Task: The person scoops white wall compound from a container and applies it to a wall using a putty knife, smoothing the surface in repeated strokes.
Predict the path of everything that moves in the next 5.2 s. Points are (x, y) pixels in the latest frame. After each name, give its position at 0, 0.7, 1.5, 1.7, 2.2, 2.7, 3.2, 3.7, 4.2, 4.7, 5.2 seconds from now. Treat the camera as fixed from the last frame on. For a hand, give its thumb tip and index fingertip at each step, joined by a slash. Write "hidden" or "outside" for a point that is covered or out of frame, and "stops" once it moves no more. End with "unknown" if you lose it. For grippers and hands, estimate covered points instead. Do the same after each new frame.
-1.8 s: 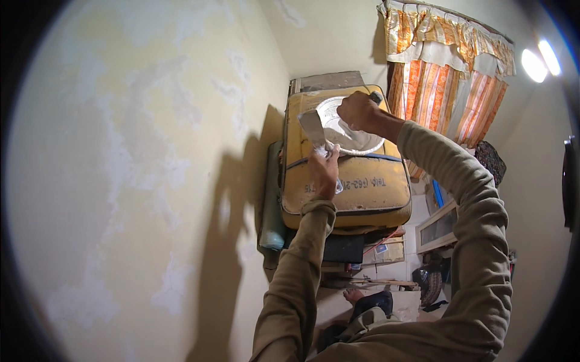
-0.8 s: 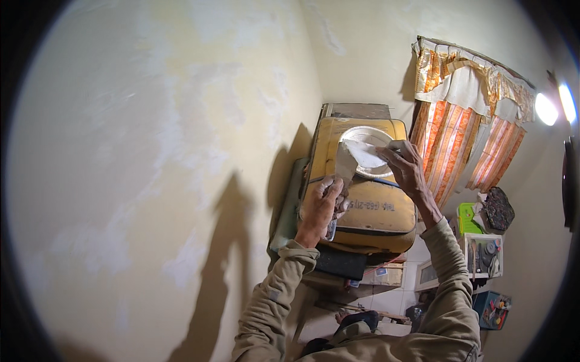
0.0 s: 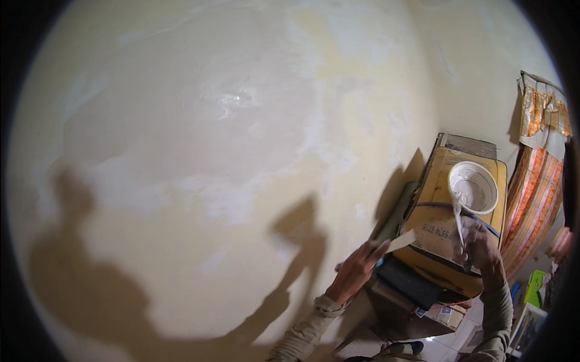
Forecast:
wide putty knife: (460, 226) (285, 80) (349, 72) (352, 76) (317, 66) (338, 64) (299, 51) (323, 84) (314, 75) (298, 108) (290, 88)
narrow putty knife: (381, 250) (305, 332) (307, 332) (312, 331) (315, 338) (316, 341) (321, 341) (324, 346) (317, 344) (320, 344) (316, 344)
left hand: (374, 260)/(388, 239) (310, 333)/(308, 326) (307, 340)/(301, 335) (310, 338)/(307, 332) (313, 345)/(313, 340) (316, 346)/(312, 338) (319, 344)/(317, 338) (326, 348)/(324, 348) (317, 345)/(318, 347) (320, 346)/(320, 340) (317, 347)/(316, 348)
right hand: (464, 234)/(454, 239) (304, 77)/(269, 82) (358, 83)/(345, 69) (348, 74)/(344, 69) (321, 73)/(315, 59) (333, 63)/(332, 60) (313, 57)/(310, 45) (330, 97)/(332, 88) (319, 86)/(320, 73) (311, 124)/(305, 106) (302, 102)/(301, 86)

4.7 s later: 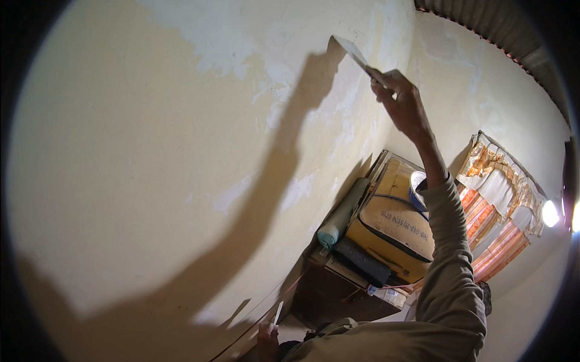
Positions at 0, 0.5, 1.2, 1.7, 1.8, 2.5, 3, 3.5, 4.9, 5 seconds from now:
wide putty knife: (367, 69) (368, 51) (392, 48) (365, 36) (362, 35) (395, 34) (382, 42) (362, 88) (384, 99) (385, 84)
narrow putty knife: (273, 325) (269, 325) (273, 325) (278, 322) (278, 323) (279, 325) (274, 327) (269, 329) (278, 317) (278, 314)
left hand: (274, 327)/(271, 320) (273, 328)/(269, 329) (274, 330)/(267, 325) (280, 328)/(272, 323) (278, 328)/(274, 326) (278, 328)/(276, 327) (275, 330)/(272, 331) (269, 331)/(266, 331) (279, 320)/(278, 321) (279, 318)/(277, 319)
right hand: (374, 85)/(371, 71) (376, 66)/(374, 55) (397, 55)/(391, 39) (371, 48)/(367, 29) (371, 45)/(362, 29) (402, 43)/(397, 31) (386, 52)/(383, 49) (363, 104)/(360, 87) (390, 108)/(385, 96) (390, 94)/(385, 86)

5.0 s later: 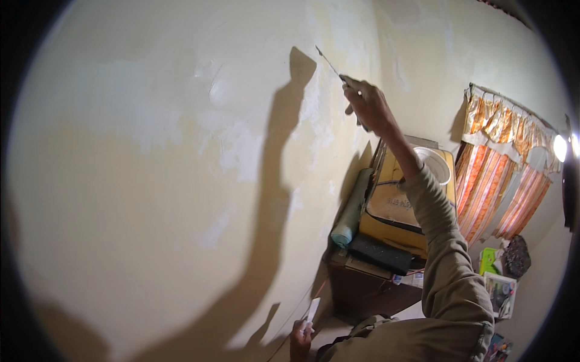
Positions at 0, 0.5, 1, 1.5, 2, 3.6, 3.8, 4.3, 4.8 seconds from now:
wide putty knife: (343, 80) (315, 86) (334, 85) (297, 58) (315, 49) (342, 97) (343, 98) (290, 142) (348, 233)
narrow putty knife: (308, 321) (301, 336) (299, 335) (295, 334) (297, 334) (309, 334) (312, 330) (305, 336) (314, 334)
left hand: (309, 325)/(308, 326) (301, 338)/(302, 342) (297, 336)/(298, 337) (296, 336)/(294, 335) (297, 337)/(293, 334) (315, 341)/(305, 336) (312, 333)/(310, 334) (308, 340)/(305, 339) (309, 339)/(302, 334)
right hand: (348, 89)/(345, 80) (311, 91)/(314, 105) (333, 85)/(331, 95) (297, 63)/(296, 73) (322, 60)/(312, 50) (351, 106)/(345, 90) (345, 98)/(339, 89) (297, 155)/(292, 130) (355, 234)/(348, 240)

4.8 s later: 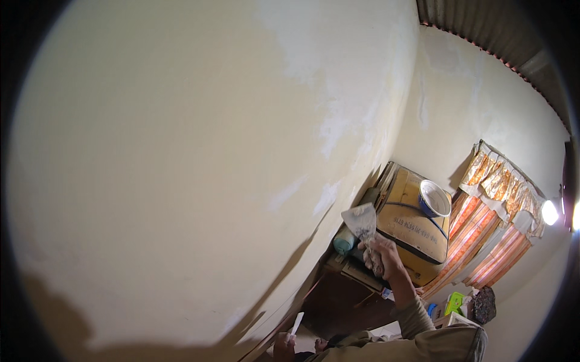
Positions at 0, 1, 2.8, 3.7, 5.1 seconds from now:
wide putty knife: (366, 235) (413, 94) (393, 183) (354, 262) (364, 276)
narrow putty knife: (292, 335) (275, 308) (265, 303) (309, 308) (336, 278)
left hand: (286, 339)/(279, 333) (273, 311)/(273, 304) (267, 306)/(271, 304) (309, 307)/(313, 313) (336, 281)/(340, 268)
right hand: (374, 236)/(364, 242) (420, 99)/(413, 92) (410, 185)/(393, 180) (360, 267)/(353, 270) (372, 273)/(366, 282)

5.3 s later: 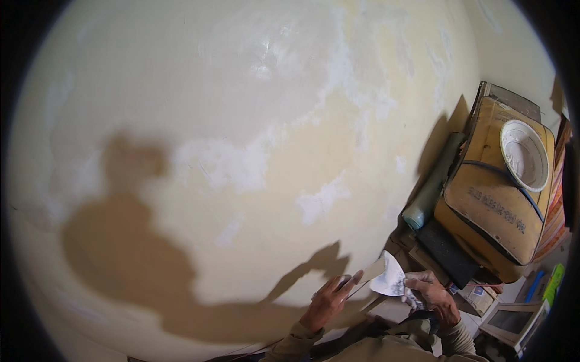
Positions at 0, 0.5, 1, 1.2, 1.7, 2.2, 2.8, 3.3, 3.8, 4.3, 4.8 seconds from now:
wide putty knife: (401, 282) (408, 266) (356, 113) (344, 95) (383, 107) (336, 132) (387, 105) (352, 88) (333, 150) (376, 134) (416, 197)
narrow putty knife: (355, 283) (342, 284) (253, 265) (252, 267) (251, 268) (253, 266) (253, 265) (253, 266) (252, 266) (252, 265) (266, 271)
left hand: (345, 292)/(360, 273) (330, 292)/(341, 277) (252, 271)/(252, 262) (252, 271)/(253, 263) (252, 272)/(255, 266) (253, 272)/(253, 262) (255, 271)/(256, 264) (253, 271)/(256, 265) (252, 271)/(253, 262) (254, 270)/(253, 261) (271, 270)/(271, 262)
right hand: (409, 281)/(401, 289) (412, 263)/(403, 269) (370, 137)/(354, 112) (363, 117)/(342, 95) (386, 131)/(382, 96) (350, 159)/(341, 123) (390, 127)/(383, 98) (348, 104)/(358, 78) (345, 178)/(339, 139) (386, 153)/(376, 127) (435, 215)/(426, 195)

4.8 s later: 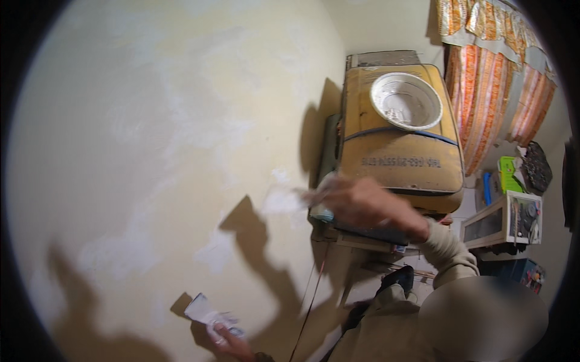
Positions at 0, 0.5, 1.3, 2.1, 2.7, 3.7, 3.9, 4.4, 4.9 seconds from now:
wide putty knife: (304, 198) (412, 89) (419, 103) (271, 155) (226, 139) (212, 106) (207, 123) (193, 214) (201, 188)
narrow putty knife: (214, 321) (361, 131) (376, 115) (325, 255) (306, 316) (312, 316) stops
left hand: (217, 318)/(214, 312) (376, 129)/(372, 131) (393, 112)/(383, 104) (330, 260)/(334, 258) (310, 319)/(314, 318) (314, 317)/(320, 319) stops
right hand: (331, 204)/(313, 191) (418, 86)/(419, 87) (435, 98)/(435, 98) (286, 177)/(263, 148) (245, 155)/(218, 138) (205, 114)/(215, 115) (198, 136)/(211, 124) (193, 215)/(202, 202) (200, 207)/(201, 176)

